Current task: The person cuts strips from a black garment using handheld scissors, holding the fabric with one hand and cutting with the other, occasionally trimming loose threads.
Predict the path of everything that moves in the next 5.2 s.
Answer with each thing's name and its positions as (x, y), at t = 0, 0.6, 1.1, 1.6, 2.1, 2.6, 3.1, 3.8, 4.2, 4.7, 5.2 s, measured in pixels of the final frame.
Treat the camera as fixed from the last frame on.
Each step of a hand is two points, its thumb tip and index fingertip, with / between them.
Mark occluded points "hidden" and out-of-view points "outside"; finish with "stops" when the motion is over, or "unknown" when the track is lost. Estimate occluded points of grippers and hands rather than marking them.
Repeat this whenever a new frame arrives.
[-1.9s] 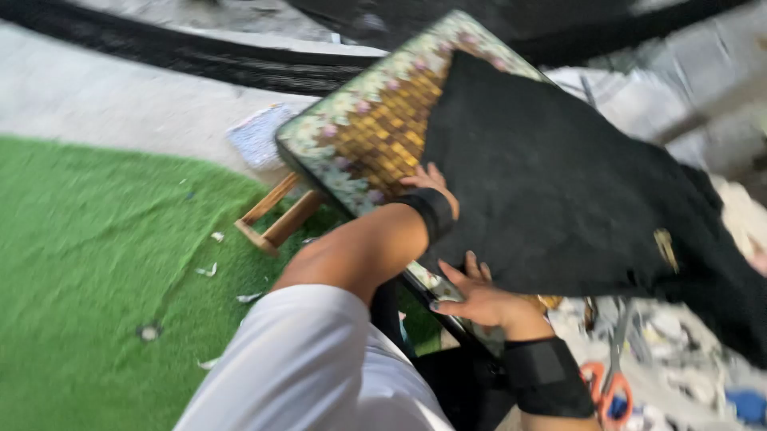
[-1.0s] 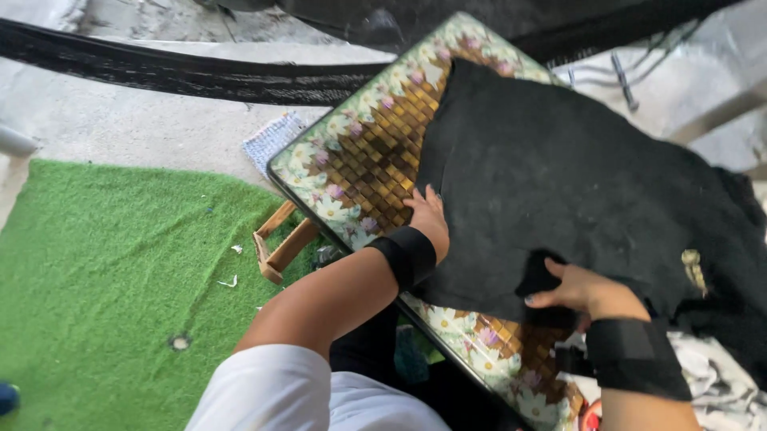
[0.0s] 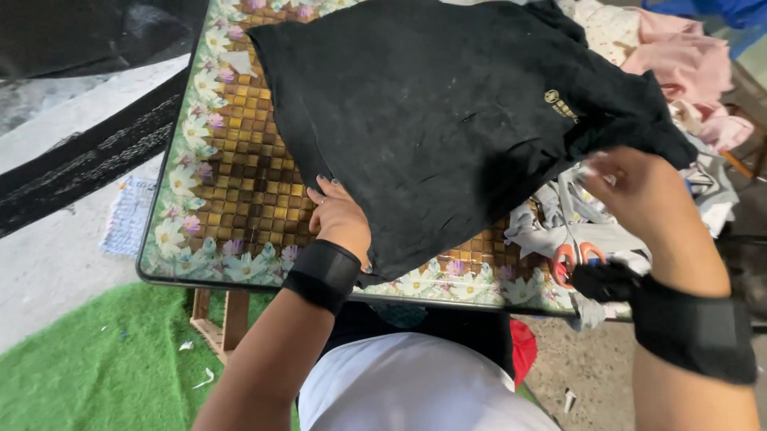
black T-shirt with gold logo: (443, 120) (443, 120) (443, 120) (443, 120) (443, 120) (471, 127) (469, 128) (449, 130) (439, 130) (442, 123) (451, 127)
orange-handled scissors: (574, 239) (587, 224) (607, 272) (447, 294) (460, 304) (451, 357) (414, 318) (412, 322) (397, 301) (399, 295) (399, 293)
left hand: (356, 258)/(333, 180) (349, 232)/(341, 180) (349, 240)/(354, 189) (351, 241)/(342, 176) (363, 264)/(361, 246) (368, 290)/(370, 288) (371, 293)/(377, 290) (367, 295)/(370, 295) (367, 289)/(370, 289) (375, 289)/(376, 288) (375, 288)/(376, 288)
right hand: (586, 179)/(593, 165) (582, 265)/(606, 260) (581, 275)/(595, 272) (463, 310)/(462, 294) (475, 332)/(457, 323) (457, 384)/(458, 380) (419, 333)/(431, 356) (409, 336)/(420, 353) (402, 314)/(418, 337) (397, 315)/(411, 331) (395, 305)/(411, 328)

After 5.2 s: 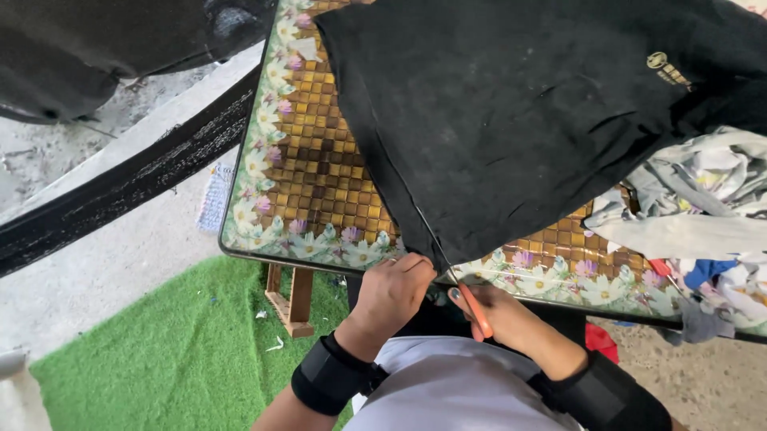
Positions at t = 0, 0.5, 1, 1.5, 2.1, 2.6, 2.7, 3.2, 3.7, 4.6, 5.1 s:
black T-shirt with gold logo: (521, 102) (525, 95) (525, 99) (525, 99) (527, 109) (515, 108) (512, 108) (512, 98) (502, 87) stops
orange-handled scissors: (455, 280) (449, 264) (451, 251) (468, 253) (446, 238) (449, 237) (445, 231) (437, 215) (424, 199) (413, 175) (407, 161)
left hand: (428, 275)/(429, 274) (427, 275)/(428, 275) (431, 270)/(424, 252) (404, 231)/(393, 187) (396, 223)/(406, 212) (395, 219)/(404, 205) (396, 218)/(404, 202) (398, 219)/(406, 202) (397, 218)/(401, 201) (398, 225)/(401, 205) (401, 227)/(402, 212)
right hand: (451, 292)/(466, 317) (445, 278)/(465, 305) (449, 264)/(467, 293) (482, 246)/(482, 286) (448, 249)/(462, 285) (449, 247)/(466, 278) (444, 242)/(461, 274) (434, 229)/(451, 260) (422, 207)/(444, 243) (407, 183)/(431, 219) (399, 166)/(426, 198)

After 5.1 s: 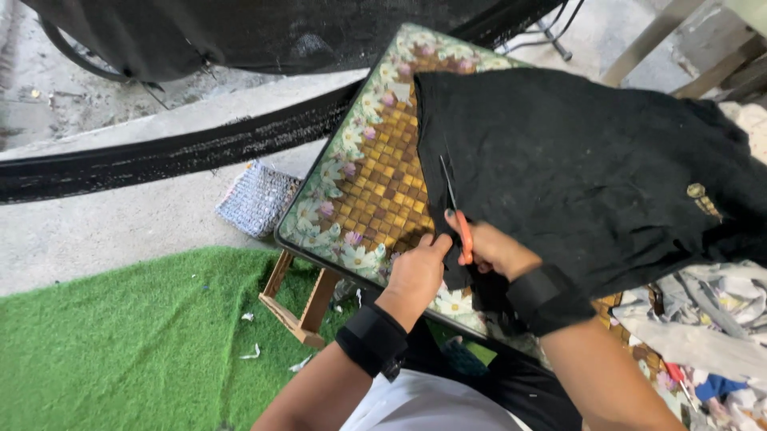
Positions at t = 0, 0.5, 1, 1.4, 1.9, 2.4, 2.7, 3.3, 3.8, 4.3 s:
black T-shirt with gold logo: (575, 174) (579, 182) (567, 186) (572, 184) (583, 177) (574, 171) (573, 174) (571, 162) (572, 163) (567, 157)
orange-handled scissors: (457, 210) (459, 203) (459, 206) (459, 198) (461, 196) (455, 183) (450, 172) (444, 159) (440, 146) (435, 132)
black fabric strip: hidden hidden hidden hidden (442, 245) (443, 238) (442, 238) (444, 228) (442, 224) (442, 220)
left hand: (439, 264)/(445, 250) (440, 265)/(448, 253) (438, 264)/(447, 256) (433, 273)/(445, 261) (431, 178)/(428, 140) (432, 192)/(421, 152) (436, 194)/(420, 154) (435, 193)/(419, 154) stops
right hand: (449, 211)/(462, 247) (452, 204)/(468, 239) (454, 206)/(470, 241) (453, 202)/(464, 236) (456, 199)/(465, 232) (449, 183)/(460, 220) (444, 173)/(455, 209) (439, 158)/(449, 192) (433, 144)/(444, 179) (429, 127)/(438, 167)

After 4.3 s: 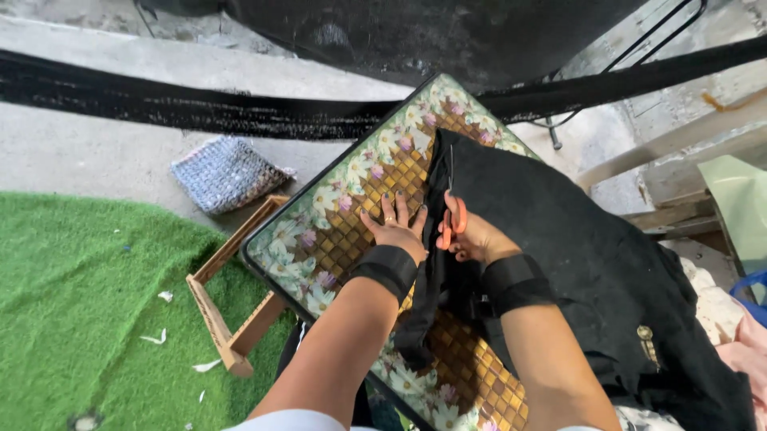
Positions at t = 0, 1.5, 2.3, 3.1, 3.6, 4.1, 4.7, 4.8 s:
black T-shirt with gold logo: (563, 269) (560, 258) (560, 255) (590, 293) (597, 301) stops
orange-handled scissors: (452, 196) (454, 159) (458, 140) (535, 189) (562, 212) (534, 261) (517, 263) (515, 267)
black fabric strip: (427, 281) (424, 269) (421, 269) (419, 276) (420, 278) (408, 286) (403, 316) (397, 324)
left hand: (426, 249)/(423, 207) (423, 242)/(420, 205) (424, 245)/(420, 203) (427, 246)/(420, 203) (426, 252)/(418, 207) (412, 264)/(424, 231) (420, 294)/(430, 294) (399, 304)/(416, 305)
right hand: (449, 190)/(442, 230) (449, 149)/(445, 187) (456, 132)/(457, 166) (555, 184)/(511, 221) (562, 215)/(533, 236) (535, 272)/(547, 275) (517, 282)/(530, 277) (514, 291)/(531, 282)

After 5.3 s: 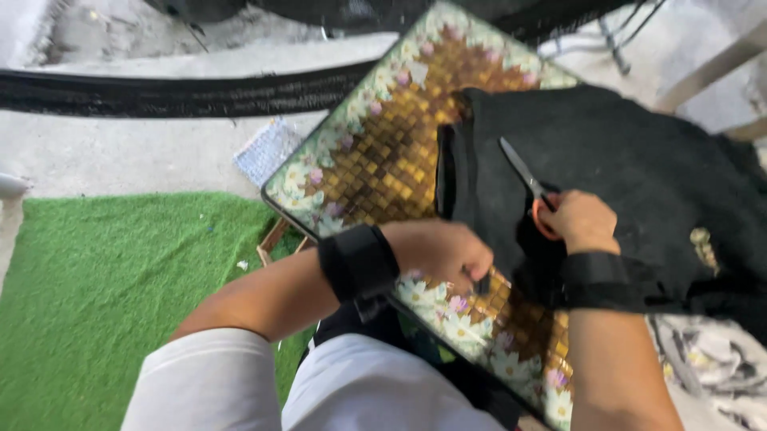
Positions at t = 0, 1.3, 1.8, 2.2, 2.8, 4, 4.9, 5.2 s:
orange-handled scissors: (536, 190) (653, 170) (612, 248) (637, 266) (600, 285) (614, 268) (594, 243) (598, 265)
black fabric strip: (461, 245) (461, 230) (470, 248) (487, 281) (461, 278) (489, 285) (481, 262) (469, 256)
left hand: (470, 266)/(474, 257) (481, 195)/(491, 187) (469, 266)/(457, 230) (460, 287)/(452, 280) (469, 276)/(469, 265) (471, 299)/(475, 279) (483, 272)/(482, 248) (488, 239)/(503, 235)
right hand: (537, 205)/(555, 201) (564, 204)/(583, 205) (515, 257)/(538, 244) (543, 272)/(562, 262) (522, 278)/(547, 272) (530, 274)/(555, 268) (513, 271)/(523, 262) (496, 299)/(525, 267)

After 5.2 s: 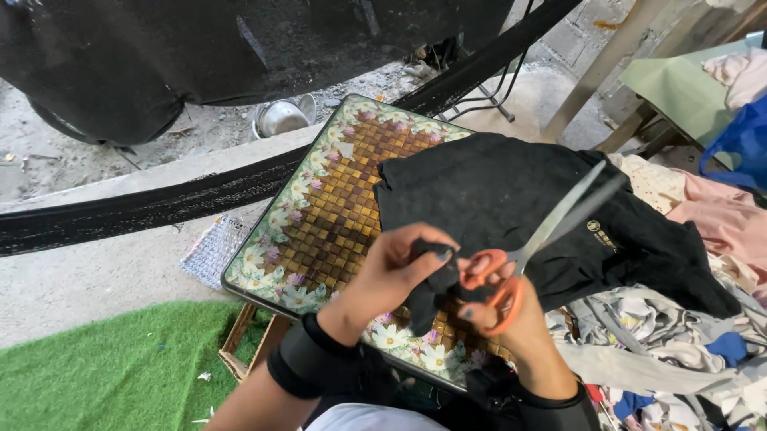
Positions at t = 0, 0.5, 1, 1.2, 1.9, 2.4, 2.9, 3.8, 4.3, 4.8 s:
orange-handled scissors: (524, 256) (558, 239) (487, 253) (523, 238) (582, 241) (521, 241) (502, 278) (462, 328) (460, 335) (456, 337)
black fabric strip: (431, 273) (433, 241) (407, 276) (439, 271) (465, 285) (439, 293) (419, 295) (423, 293) (418, 293) (412, 290)
left hand: (442, 256)/(452, 250) (466, 207)/(479, 198) (435, 210)/(432, 202) (456, 273)/(441, 263) (435, 309)/(432, 302) (454, 291)/(452, 244) (428, 248)/(425, 239) (421, 248)/(419, 244) (418, 247)/(415, 243) (412, 243)/(410, 240)
right hand: (462, 305)/(476, 273) (476, 269)/(497, 245) (452, 304)/(460, 274) (472, 274)/(483, 245) (519, 253)/(537, 240) (472, 268)/(481, 253) (493, 302)/(473, 305) (471, 364)/(445, 351) (478, 373)/(440, 358) (467, 370)/(442, 368)

